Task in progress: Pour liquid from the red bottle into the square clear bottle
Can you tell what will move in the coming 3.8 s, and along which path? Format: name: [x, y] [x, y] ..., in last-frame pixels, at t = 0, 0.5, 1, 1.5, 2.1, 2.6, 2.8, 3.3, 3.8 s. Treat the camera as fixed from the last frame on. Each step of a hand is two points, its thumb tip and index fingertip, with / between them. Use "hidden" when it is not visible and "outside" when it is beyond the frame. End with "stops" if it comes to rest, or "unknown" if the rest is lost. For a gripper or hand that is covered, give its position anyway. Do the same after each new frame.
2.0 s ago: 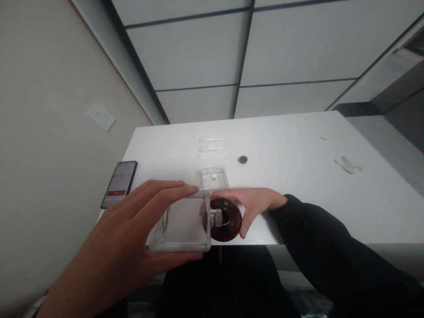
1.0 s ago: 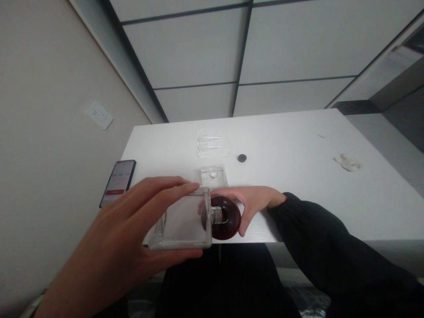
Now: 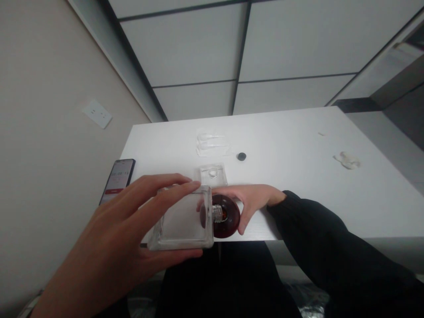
left hand: [197, 243]/[196, 185] [195, 246]/[197, 187] [196, 244]/[200, 204] [194, 240]/[199, 205] [193, 245]/[201, 206] [190, 242]/[204, 205] unknown

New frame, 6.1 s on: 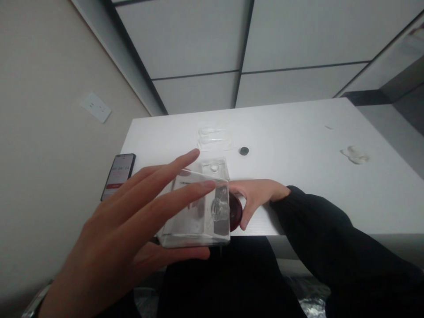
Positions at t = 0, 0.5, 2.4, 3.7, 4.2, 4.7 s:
square clear glass bottle: [195, 209] [197, 209] hidden [207, 216] [210, 218] [213, 221]
left hand: [200, 242]/[210, 183] [212, 248]/[211, 163] unknown
right hand: [247, 240]/[198, 201] [247, 241]/[199, 203] [248, 241]/[204, 204] [245, 239]/[211, 210] [241, 236]/[213, 212] [242, 236]/[215, 212]

